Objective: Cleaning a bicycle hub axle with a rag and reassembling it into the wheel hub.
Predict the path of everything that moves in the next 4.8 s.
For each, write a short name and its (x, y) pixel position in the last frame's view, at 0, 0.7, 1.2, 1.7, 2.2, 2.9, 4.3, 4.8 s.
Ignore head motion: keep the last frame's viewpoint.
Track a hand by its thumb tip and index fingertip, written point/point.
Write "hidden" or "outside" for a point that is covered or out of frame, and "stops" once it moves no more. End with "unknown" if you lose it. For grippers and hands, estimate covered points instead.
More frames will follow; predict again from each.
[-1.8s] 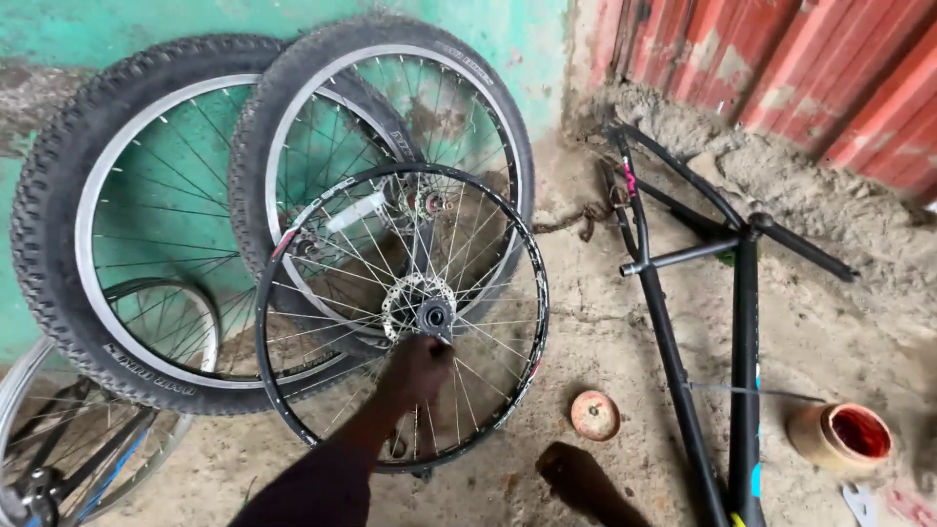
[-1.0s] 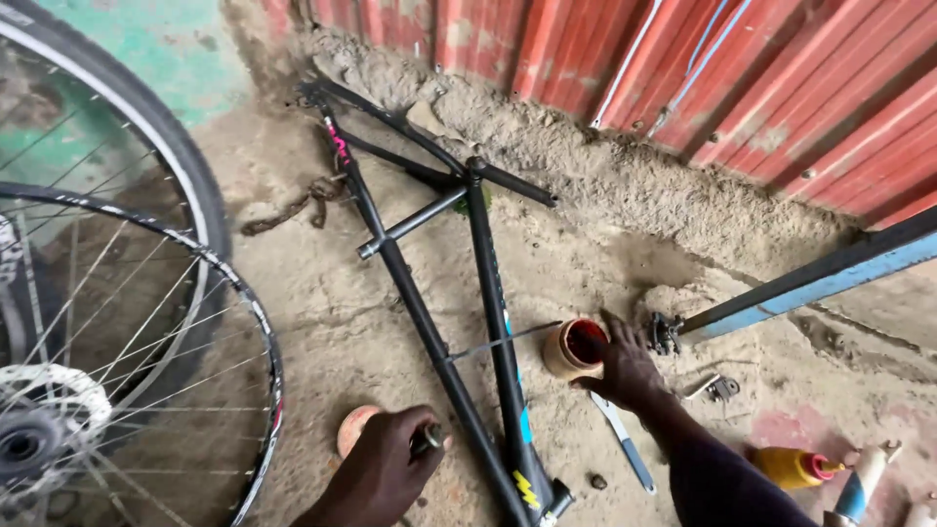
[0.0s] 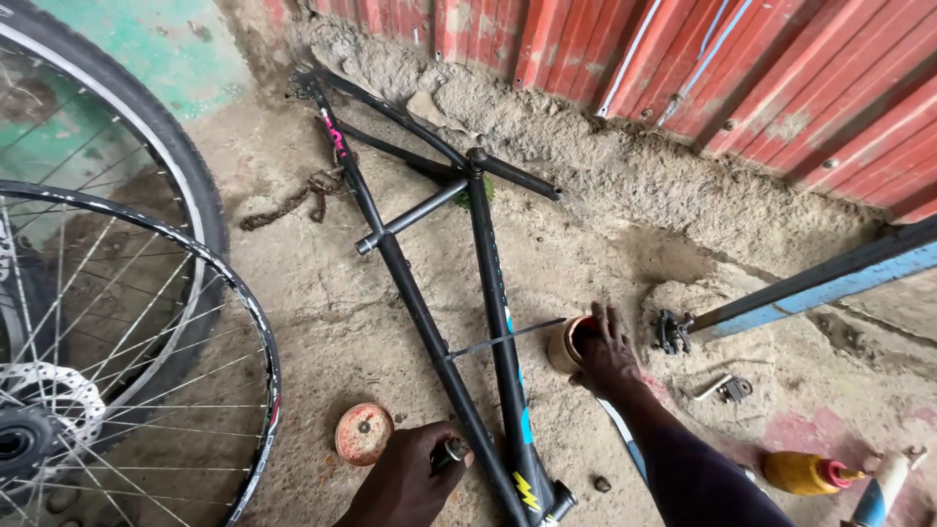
black tireless bicycle wheel with disc rotor: (32, 422) (32, 422) (32, 422) (41, 442) outside outside outside outside
metal hub axle: (449, 451) outside outside outside outside outside outside outside
left hand: (462, 465)/(465, 458) outside outside outside outside outside outside outside
right hand: (574, 385)/(586, 322) (362, 440)/(364, 370) outside/(123, 454) (93, 486)/(133, 460) (68, 487)/(134, 452) unknown

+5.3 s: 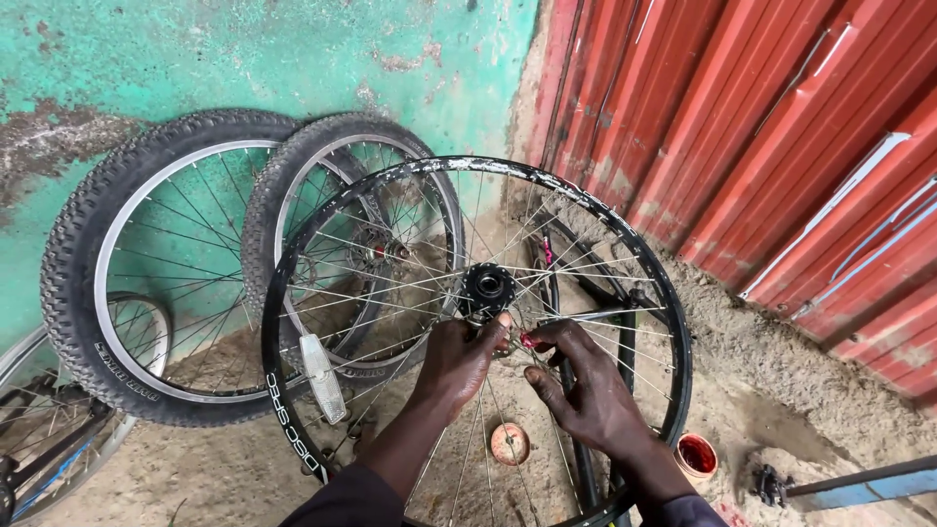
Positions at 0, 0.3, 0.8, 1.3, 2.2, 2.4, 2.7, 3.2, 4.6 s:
metal hub axle: (480, 325) (481, 325) (480, 329) (481, 327) (483, 331) (483, 328) (487, 333) (501, 344) (505, 354)
left hand: (507, 318)/(500, 360) (511, 320)/(487, 368) (500, 338)/(496, 355) (512, 327)/(495, 359) (508, 337)/(491, 363) (508, 329)/(482, 361) (514, 333)/(486, 366) (497, 349)/(486, 365) (480, 346)/(481, 364)
right hand: (530, 375)/(530, 342) (521, 377)/(527, 349) (522, 375)/(532, 346) (511, 382)/(524, 349) (544, 348)/(551, 328) (556, 339)/(553, 326) (549, 342)/(551, 329) (580, 343)/(558, 321) (570, 339)/(558, 328)

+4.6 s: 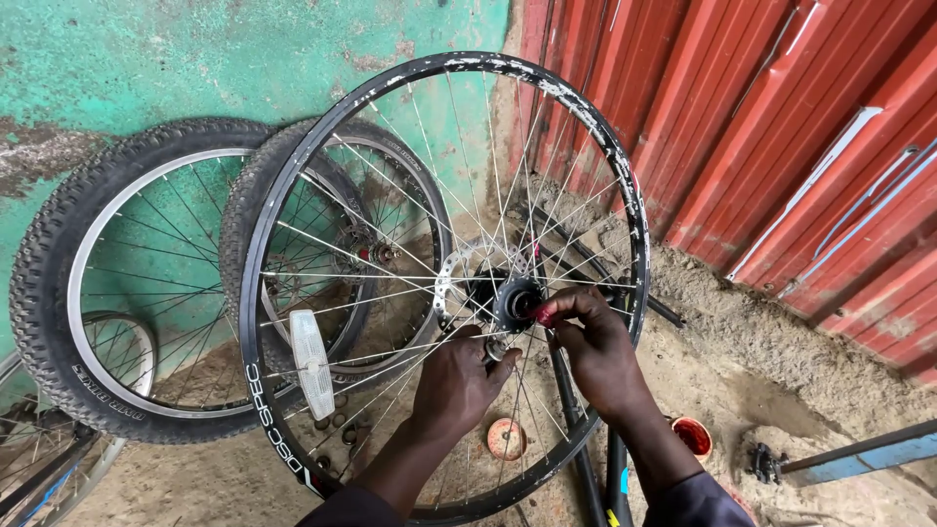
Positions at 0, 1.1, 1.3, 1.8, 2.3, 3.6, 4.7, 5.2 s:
left hand: (468, 343)/(470, 362) (479, 350)/(477, 362) (474, 353)/(476, 363) (459, 347)/(457, 371) (504, 350)/(490, 354) (465, 350)/(464, 367) (451, 344)/(477, 363) (460, 348)/(497, 361)
right hand: (555, 331)/(543, 321) (530, 337)/(529, 310) (539, 344)/(532, 317) (553, 327)/(573, 278) (530, 335)/(556, 279) (537, 330)/(545, 280) (526, 334)/(512, 304) (541, 321)/(509, 304)

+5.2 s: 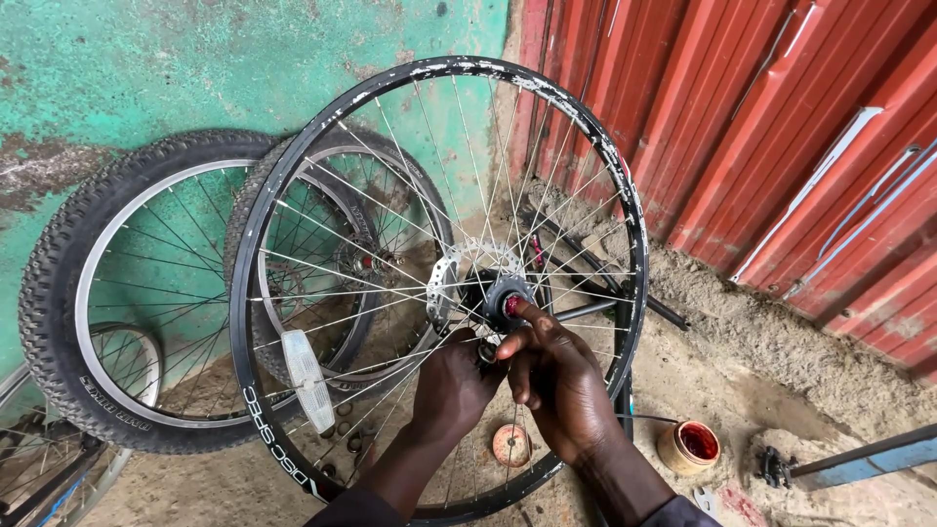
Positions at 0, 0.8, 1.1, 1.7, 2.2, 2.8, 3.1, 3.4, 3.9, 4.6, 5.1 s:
black tireless bicycle wheel with disc rotor: (473, 296) (487, 331) (488, 345) (529, 370) (518, 333) (493, 321) (484, 321) stops
metal hub axle: (486, 351) (464, 381) (456, 393) (438, 354) (484, 371) (463, 355) (470, 361) stops
left hand: (459, 349)/(497, 361) (490, 403)/(461, 396) (482, 417)/(458, 404) (465, 359)/(444, 366) (512, 384)/(470, 392) (478, 361)/(442, 367) (500, 381)/(454, 384) (504, 384)/(455, 388) (503, 386)/(454, 388) (506, 388)/(452, 392) (499, 382)/(457, 390)
right hand: (540, 320)/(509, 304) (547, 379)/(564, 293) (534, 402)/(568, 300) (553, 402)/(596, 321) (525, 363)/(578, 339) (522, 358)/(565, 307) (519, 363)/(517, 321) (518, 368)/(519, 337) (526, 373)/(530, 346) (526, 372)/(523, 343) (504, 368)/(504, 335)

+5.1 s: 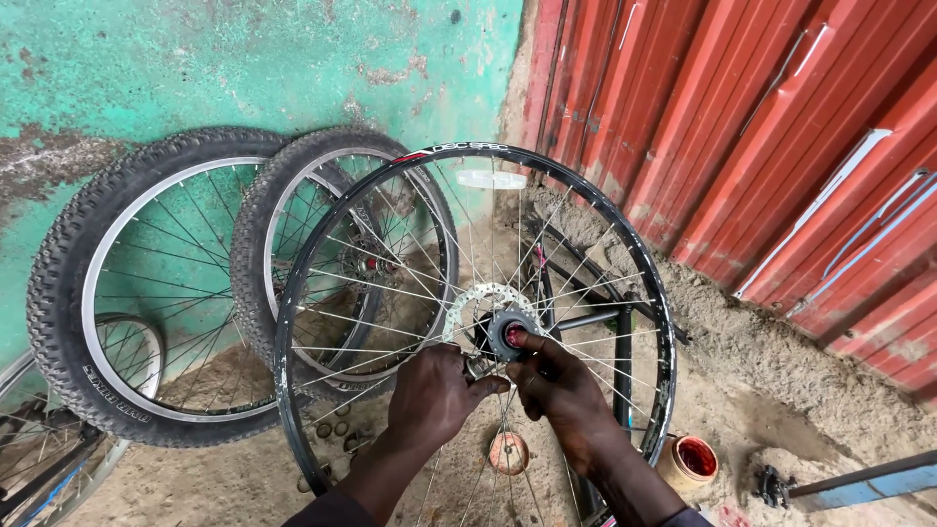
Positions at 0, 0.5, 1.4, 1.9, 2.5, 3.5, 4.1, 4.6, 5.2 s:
black tireless bicycle wheel with disc rotor: (490, 331) (494, 334) (522, 316) (533, 315) (528, 316) (456, 299) stops
metal hub axle: (474, 369) (455, 357) (476, 349) (481, 344) (466, 337) hidden hidden hidden hidden
left hand: (503, 388)/(460, 395) (476, 378)/(447, 378) (511, 363)/(468, 375) (496, 346)/(456, 308) (479, 347)/(470, 311) (455, 341)/(456, 363) (455, 349)/(461, 366) (454, 351)/(457, 363) (459, 351)/(465, 364)
right hand: (509, 375)/(509, 342) (723, 294)/(719, 262) (618, 314)/(552, 318) (617, 312)/(566, 321) (640, 316)/(574, 298) (536, 340)/(521, 300) (530, 347)/(505, 318) (554, 328)/(514, 314) (577, 312)/(508, 304)

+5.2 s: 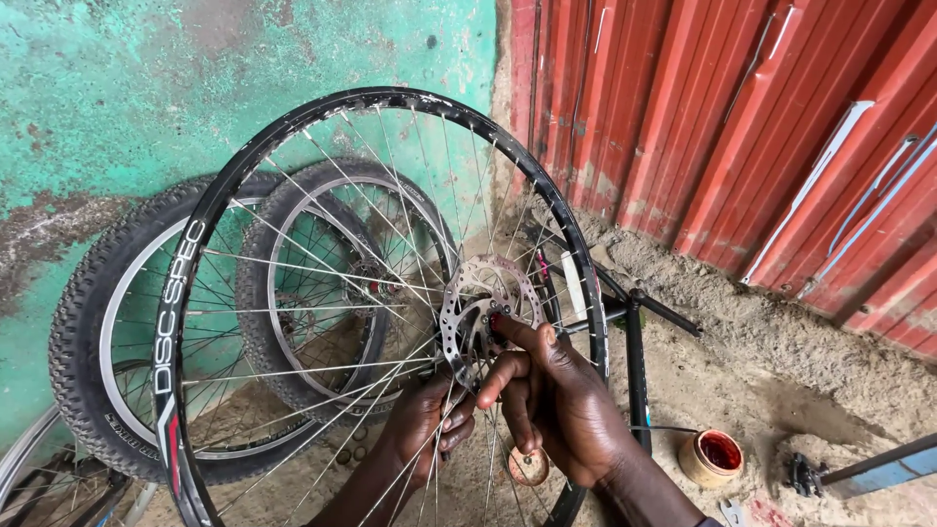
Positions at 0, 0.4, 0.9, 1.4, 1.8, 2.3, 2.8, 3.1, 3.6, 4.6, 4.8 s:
black tireless bicycle wheel with disc rotor: (447, 319) (447, 319) (445, 329) (447, 344) (448, 343) (442, 341) (438, 345) (440, 346) (441, 347) (426, 322) (436, 332)
left hand: (454, 369)/(461, 382) (458, 374)/(457, 397) (452, 375)/(460, 386) (451, 391)/(452, 402) (455, 405)/(440, 414) (445, 396)/(454, 401) (444, 404)/(458, 400) (443, 403)/(454, 402) (443, 402)/(450, 401) (411, 369)/(408, 379) (406, 366)/(407, 373)
right hand: (550, 320)/(491, 319) (566, 320)/(488, 322) (631, 293)/(564, 280) (570, 386)/(499, 353) (538, 405)/(494, 348) (526, 431)/(496, 364) (538, 415)/(482, 359) (532, 416)/(471, 365) (540, 403)/(490, 355) (623, 298)/(576, 297) (710, 275)/(663, 266)

